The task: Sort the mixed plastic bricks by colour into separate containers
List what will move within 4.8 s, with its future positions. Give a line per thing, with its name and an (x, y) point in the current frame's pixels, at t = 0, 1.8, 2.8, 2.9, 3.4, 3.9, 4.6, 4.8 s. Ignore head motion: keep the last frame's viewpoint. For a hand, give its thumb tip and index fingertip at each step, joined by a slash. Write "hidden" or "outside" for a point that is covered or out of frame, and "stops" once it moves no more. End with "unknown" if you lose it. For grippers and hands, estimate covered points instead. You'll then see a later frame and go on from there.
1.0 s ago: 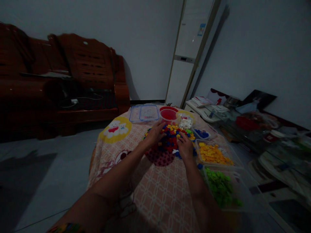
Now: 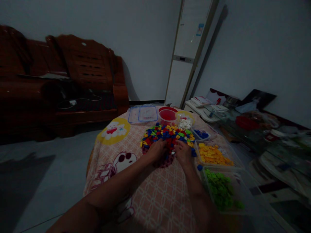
right hand: (175, 145)/(174, 141) (182, 136)/(179, 135) (183, 135)/(181, 133) (184, 134)/(182, 132) (177, 126)/(175, 127) (174, 132)/(174, 132) (182, 127)/(179, 128) (182, 128)/(179, 129)

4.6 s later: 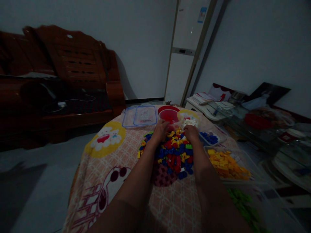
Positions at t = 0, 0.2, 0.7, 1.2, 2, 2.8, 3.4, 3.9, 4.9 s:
left hand: (166, 128)/(170, 123) (167, 127)/(170, 127) (167, 127)/(172, 124) (157, 124)/(160, 123) (168, 142)/(170, 143) (170, 124)/(169, 121) (176, 147)/(175, 143) (177, 140)/(178, 139) (167, 120)/(165, 119)
right hand: (187, 130)/(183, 130) (186, 131)/(183, 131) (187, 133)/(183, 132) (190, 133)/(186, 134) (192, 137)/(189, 142) stops

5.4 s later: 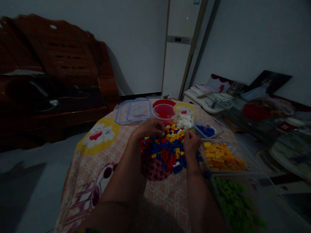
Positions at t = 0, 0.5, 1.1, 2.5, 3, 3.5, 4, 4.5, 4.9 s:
left hand: (163, 136)/(163, 133) (165, 136)/(167, 135) (164, 120)/(166, 113) (155, 129)/(155, 129) (161, 117)/(158, 117) (160, 131)/(160, 129) (160, 141)/(162, 140) (161, 121)/(161, 118) (163, 120)/(163, 115)

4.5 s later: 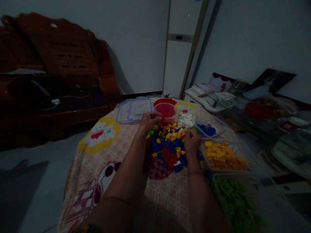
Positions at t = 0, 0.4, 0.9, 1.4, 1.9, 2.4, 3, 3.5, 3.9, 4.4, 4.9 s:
left hand: (162, 119)/(162, 117) (164, 119)/(164, 114) (169, 141)/(170, 136) (163, 124)/(164, 124) (163, 118)/(164, 118) (163, 118)/(164, 118) (163, 118)/(164, 118) (159, 116)/(160, 116) stops
right hand: (187, 131)/(186, 137) (187, 130)/(185, 137) (187, 130)/(186, 137) (186, 131)/(184, 134) (178, 143)/(177, 142) (180, 134)/(180, 135) (203, 128)/(209, 126) (175, 138)/(175, 139) (172, 145)/(172, 148) (170, 148)/(173, 149) (189, 126)/(191, 128)

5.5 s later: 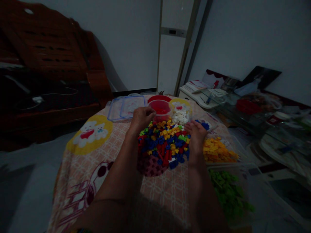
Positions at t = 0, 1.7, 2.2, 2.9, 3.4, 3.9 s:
left hand: (155, 114)/(156, 114) (156, 117)/(157, 118) (157, 121)/(158, 123) stops
right hand: (191, 123)/(191, 121) (194, 124)/(200, 121) (199, 128)/(209, 118) (184, 124)/(183, 120) (172, 136)/(170, 138) (193, 124)/(195, 123)

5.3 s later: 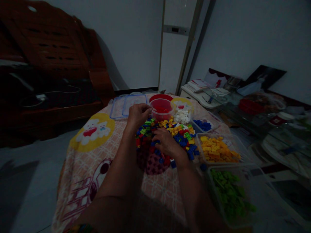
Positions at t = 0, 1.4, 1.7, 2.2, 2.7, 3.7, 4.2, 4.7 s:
blue plastic brick: hidden (177, 133) (180, 128) (176, 126) (174, 125) (175, 126) (176, 127) (205, 121)
left hand: (152, 109)/(152, 112) (155, 112)/(156, 114) (156, 112)/(157, 114) (175, 129)/(176, 127) (174, 127)/(176, 126) (173, 130)/(176, 125) (173, 128)/(177, 121) (159, 111)/(159, 109)
right hand: (157, 145)/(151, 143) (176, 137)/(173, 129) (177, 131)/(177, 124) (173, 132)/(172, 122) (176, 130)/(176, 123) (177, 123)/(176, 125) (178, 123)/(178, 126) (204, 123)/(208, 121)

